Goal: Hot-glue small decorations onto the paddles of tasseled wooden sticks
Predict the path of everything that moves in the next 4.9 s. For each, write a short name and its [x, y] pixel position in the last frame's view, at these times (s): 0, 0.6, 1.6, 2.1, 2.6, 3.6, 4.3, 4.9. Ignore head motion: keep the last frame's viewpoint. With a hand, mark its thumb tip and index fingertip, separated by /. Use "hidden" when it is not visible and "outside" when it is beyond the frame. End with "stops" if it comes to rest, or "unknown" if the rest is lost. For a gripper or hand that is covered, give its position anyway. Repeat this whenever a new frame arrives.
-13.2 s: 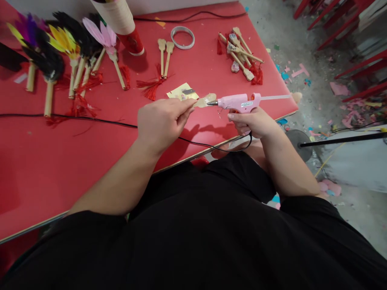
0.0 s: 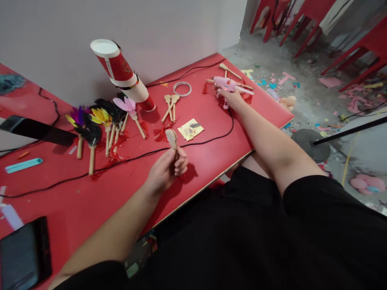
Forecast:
pink hot glue gun: [226, 85] [207, 111] [199, 124] [199, 130] [198, 130] [197, 130] [172, 148] [178, 150]
wooden paddle stick with red tassel: [174, 145] [165, 145] [164, 138] [167, 139] [165, 139] [162, 139] [153, 144] [159, 143]
left hand: [177, 150]/[181, 159] [169, 148]/[175, 152] [165, 148]/[178, 153] [170, 148]/[176, 152] [165, 147]/[174, 154] [165, 148]/[172, 155] [172, 151]/[164, 156] [172, 154]/[170, 152]
right hand: [210, 87]/[218, 91] [197, 120]/[205, 123] [190, 135]/[198, 138] [189, 140]/[197, 144] unknown

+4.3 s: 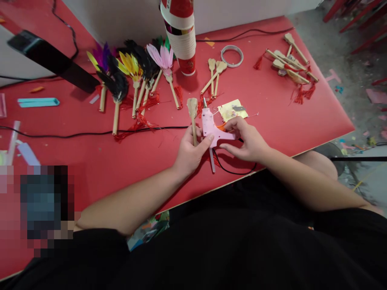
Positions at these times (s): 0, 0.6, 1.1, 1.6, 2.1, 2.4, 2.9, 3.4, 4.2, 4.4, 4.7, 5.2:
pink hot glue gun: [212, 130] [219, 134] [219, 135] [220, 136] [224, 138] [223, 140] [223, 144] [216, 146] [206, 148] [205, 148] [208, 151] [214, 131]
wooden paddle stick with red tassel: [193, 119] [200, 120] [200, 121] [202, 121] [211, 122] [213, 122] [219, 125] [219, 128] hidden hidden hidden [196, 118]
small gray metal blade: [238, 108] [239, 107] [244, 103] [247, 101] [234, 113] [252, 94] [238, 111] [245, 108] [248, 111] [240, 120] [251, 101] [250, 103]
left hand: [215, 134]/[199, 136] [215, 138]/[206, 133] [216, 138]/[206, 134] [218, 140]/[208, 134] [222, 143]/[214, 136] [220, 140]/[217, 135] [221, 141]/[220, 145] [218, 141]/[221, 142] [216, 150]/[218, 147] [216, 151]/[218, 148] [219, 152]/[219, 153] [214, 139]/[205, 132]
right hand: [221, 144]/[226, 130] [240, 112]/[237, 110] [241, 103]/[247, 106] [245, 102]/[251, 103] [232, 116]/[239, 116] [250, 98]/[254, 103] [235, 111]/[244, 113] [246, 113]/[251, 114] [250, 114]/[251, 114] [240, 128]/[243, 124] [253, 105]/[254, 110] [250, 105]/[256, 108]

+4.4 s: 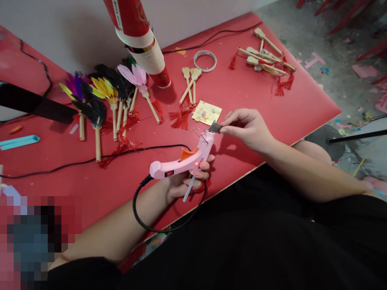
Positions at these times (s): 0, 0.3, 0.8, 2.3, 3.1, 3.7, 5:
pink hot glue gun: [192, 159] [194, 161] [198, 140] [203, 144] [198, 137] [220, 140] [222, 139]
wooden paddle stick with red tassel: hidden hidden [176, 130] [182, 133] [174, 128] [185, 130] [193, 130]
small gray metal blade: [216, 127] [225, 105] [224, 108] [218, 111] [221, 114] stops
left hand: [204, 160]/[205, 156] [205, 161]/[207, 161] [199, 149]/[189, 143] [202, 152]/[192, 146] [199, 148]/[184, 152] [187, 143]/[195, 149] [191, 145]/[194, 158]
right hand: [215, 136]/[223, 129] [225, 110]/[232, 113] [224, 110]/[232, 111] [217, 112]/[227, 108] [206, 151]/[201, 136] [212, 151]/[217, 145] [217, 144]/[221, 140]

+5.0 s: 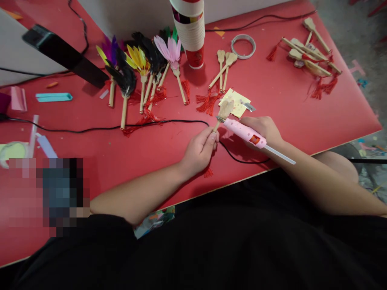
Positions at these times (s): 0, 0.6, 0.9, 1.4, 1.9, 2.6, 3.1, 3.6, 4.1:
pink hot glue gun: [244, 133] [244, 133] [244, 133] [246, 133] [257, 131] [256, 128] [251, 129] stops
right hand: [238, 137]/[243, 134] [233, 134]/[242, 132] [235, 134]/[242, 132] [241, 135]/[248, 132] [245, 133]/[258, 137] [250, 131]/[257, 131] [247, 129]/[255, 127] [248, 128]/[257, 126] [248, 129]/[254, 128]

